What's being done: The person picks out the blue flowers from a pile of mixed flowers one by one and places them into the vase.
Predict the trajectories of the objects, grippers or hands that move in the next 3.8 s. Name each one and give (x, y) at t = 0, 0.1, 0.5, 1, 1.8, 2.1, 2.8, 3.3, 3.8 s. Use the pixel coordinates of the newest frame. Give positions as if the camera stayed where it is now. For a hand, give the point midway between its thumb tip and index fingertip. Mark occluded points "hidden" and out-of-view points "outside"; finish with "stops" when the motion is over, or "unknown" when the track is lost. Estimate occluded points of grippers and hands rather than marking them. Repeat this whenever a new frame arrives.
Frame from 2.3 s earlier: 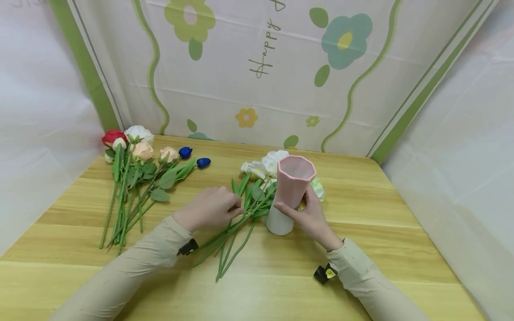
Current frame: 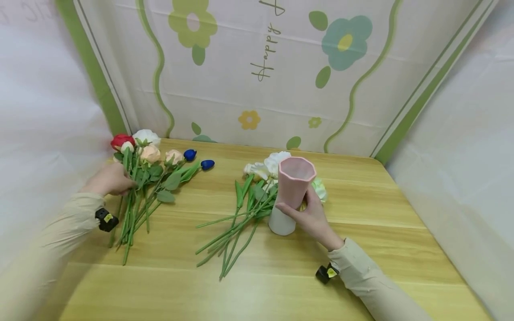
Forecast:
white rose: (135, 179) (135, 179) (135, 178) (136, 175) (150, 174) (159, 175) (190, 179) (220, 182) (247, 184)
left hand: (128, 190) (128, 190) (127, 185) (132, 181) (148, 177) (158, 178) (189, 184) (219, 189) (245, 189)

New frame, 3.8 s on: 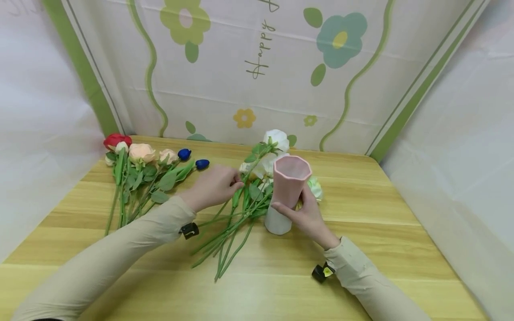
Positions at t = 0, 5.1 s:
white rose: (242, 183) (253, 190)
white tulip: (118, 187) (128, 163)
left hand: (241, 188) (125, 167)

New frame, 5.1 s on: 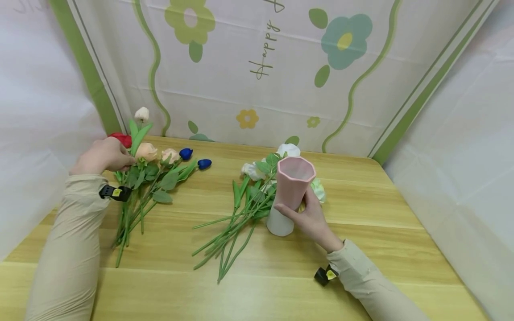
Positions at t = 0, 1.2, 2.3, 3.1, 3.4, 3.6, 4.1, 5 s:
white tulip: (131, 161) (161, 161) (196, 175) (222, 192) (228, 196) (232, 201) (241, 211) (242, 213)
left hand: (127, 166) (157, 165) (193, 180) (221, 197) (227, 201) (232, 205) (241, 215) (240, 214)

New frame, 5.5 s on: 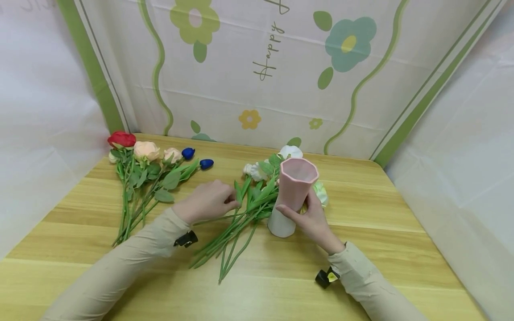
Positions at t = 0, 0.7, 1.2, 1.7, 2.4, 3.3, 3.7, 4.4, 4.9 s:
large peach rose: (137, 193) (137, 193) (137, 193) (137, 193) (137, 193) (142, 189) (147, 188) (163, 186) (174, 187)
left hand: (233, 209) (186, 201) (133, 184) (127, 197) (128, 201) (133, 198) (138, 196) (156, 193) (167, 193)

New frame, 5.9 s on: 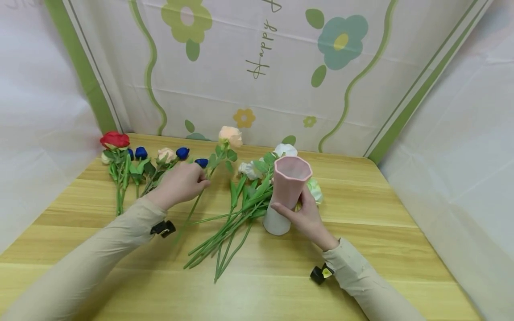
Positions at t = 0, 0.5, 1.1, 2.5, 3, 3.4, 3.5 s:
large peach rose: (206, 184) (224, 182) (225, 189) (223, 193) stops
left hand: (201, 187) (222, 183) (223, 190) (137, 173) unknown

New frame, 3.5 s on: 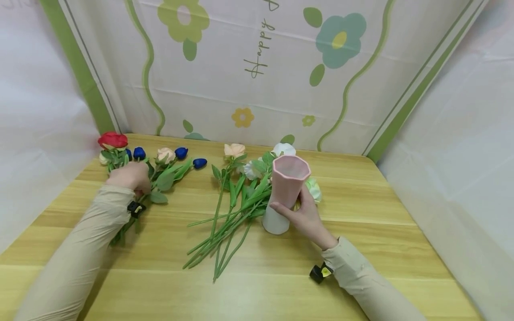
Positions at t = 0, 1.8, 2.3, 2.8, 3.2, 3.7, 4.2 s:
small peach rose: (147, 188) hidden hidden (141, 182) (145, 178) (163, 164) (195, 164)

